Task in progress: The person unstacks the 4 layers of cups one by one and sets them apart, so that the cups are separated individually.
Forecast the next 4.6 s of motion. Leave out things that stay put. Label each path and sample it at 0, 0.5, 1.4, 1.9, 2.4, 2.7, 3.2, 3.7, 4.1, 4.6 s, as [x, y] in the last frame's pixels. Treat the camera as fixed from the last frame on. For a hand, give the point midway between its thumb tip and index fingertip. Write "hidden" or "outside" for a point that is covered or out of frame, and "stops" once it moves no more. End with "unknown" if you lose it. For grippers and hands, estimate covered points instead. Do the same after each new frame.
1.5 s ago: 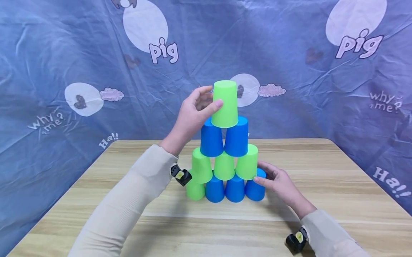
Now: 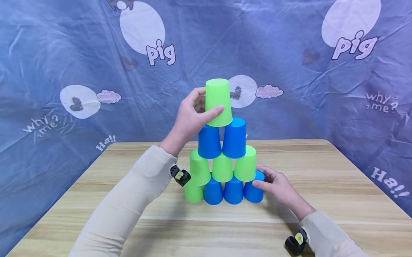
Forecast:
green plastic cup: [218, 103] [203, 97] [164, 103] [149, 115] [145, 126] [144, 132] [141, 142] [136, 152] [138, 155] [139, 158]
left hand: [221, 98] [206, 93] [165, 100] [148, 112] [144, 124] [143, 131] [140, 143] [133, 152] [135, 157] [136, 160]

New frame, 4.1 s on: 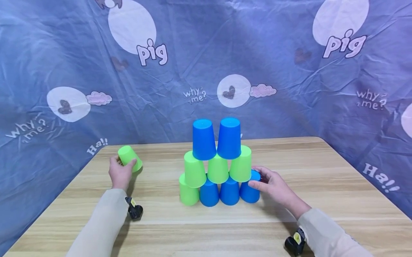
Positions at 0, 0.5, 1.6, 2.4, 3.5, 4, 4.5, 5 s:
blue plastic cup: [204, 139] [204, 139] [204, 139] [204, 139] [204, 139] [203, 140] [198, 137] [185, 138]
left hand: [128, 160] [130, 163] [125, 163] [152, 129] [207, 125] [207, 124] [200, 121] [185, 122]

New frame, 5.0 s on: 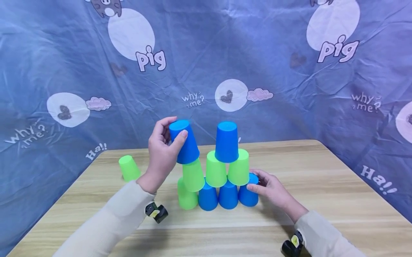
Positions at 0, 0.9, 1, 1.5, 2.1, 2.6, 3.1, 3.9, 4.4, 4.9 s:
blue plastic cup: [183, 141] [153, 157] [149, 160] [124, 167] [106, 175] [107, 178] [110, 180] [111, 183] stops
left hand: [183, 125] [149, 141] [146, 144] [120, 152] [99, 161] [100, 168] [104, 170] [104, 173] [101, 162] [129, 144]

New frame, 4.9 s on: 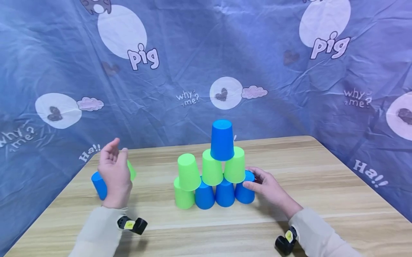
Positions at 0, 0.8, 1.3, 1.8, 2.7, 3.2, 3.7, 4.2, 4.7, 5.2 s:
blue plastic cup: [222, 140] [222, 140] [222, 140] [223, 140] [224, 140] [221, 142] [206, 143] [189, 149] [162, 151] [137, 156]
left hand: [123, 145] [189, 136] [217, 132] [228, 134] [232, 135] [229, 135] [212, 135] [194, 141] [166, 144] [139, 149]

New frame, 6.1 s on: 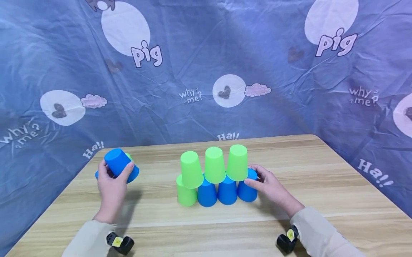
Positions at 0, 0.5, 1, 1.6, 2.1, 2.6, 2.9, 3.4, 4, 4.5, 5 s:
blue plastic cup: [97, 176] [97, 176] [103, 180] [103, 181] [106, 179] stops
blue plastic cup: [121, 165] [124, 175] [128, 180] [127, 181] [127, 181] [130, 178] stops
left hand: [121, 159] [122, 170] [124, 175] [124, 177] [125, 179] [117, 164] [133, 158] [174, 159] [193, 164] stops

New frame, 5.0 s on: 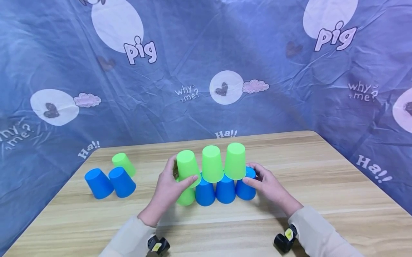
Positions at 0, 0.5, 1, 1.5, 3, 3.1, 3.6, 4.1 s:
green plastic cup: [188, 168] [182, 164] [170, 157] [158, 159] [145, 167] stops
left hand: [193, 166] [186, 162] [174, 154] [160, 156] [144, 166] [142, 166] [142, 166] [139, 159]

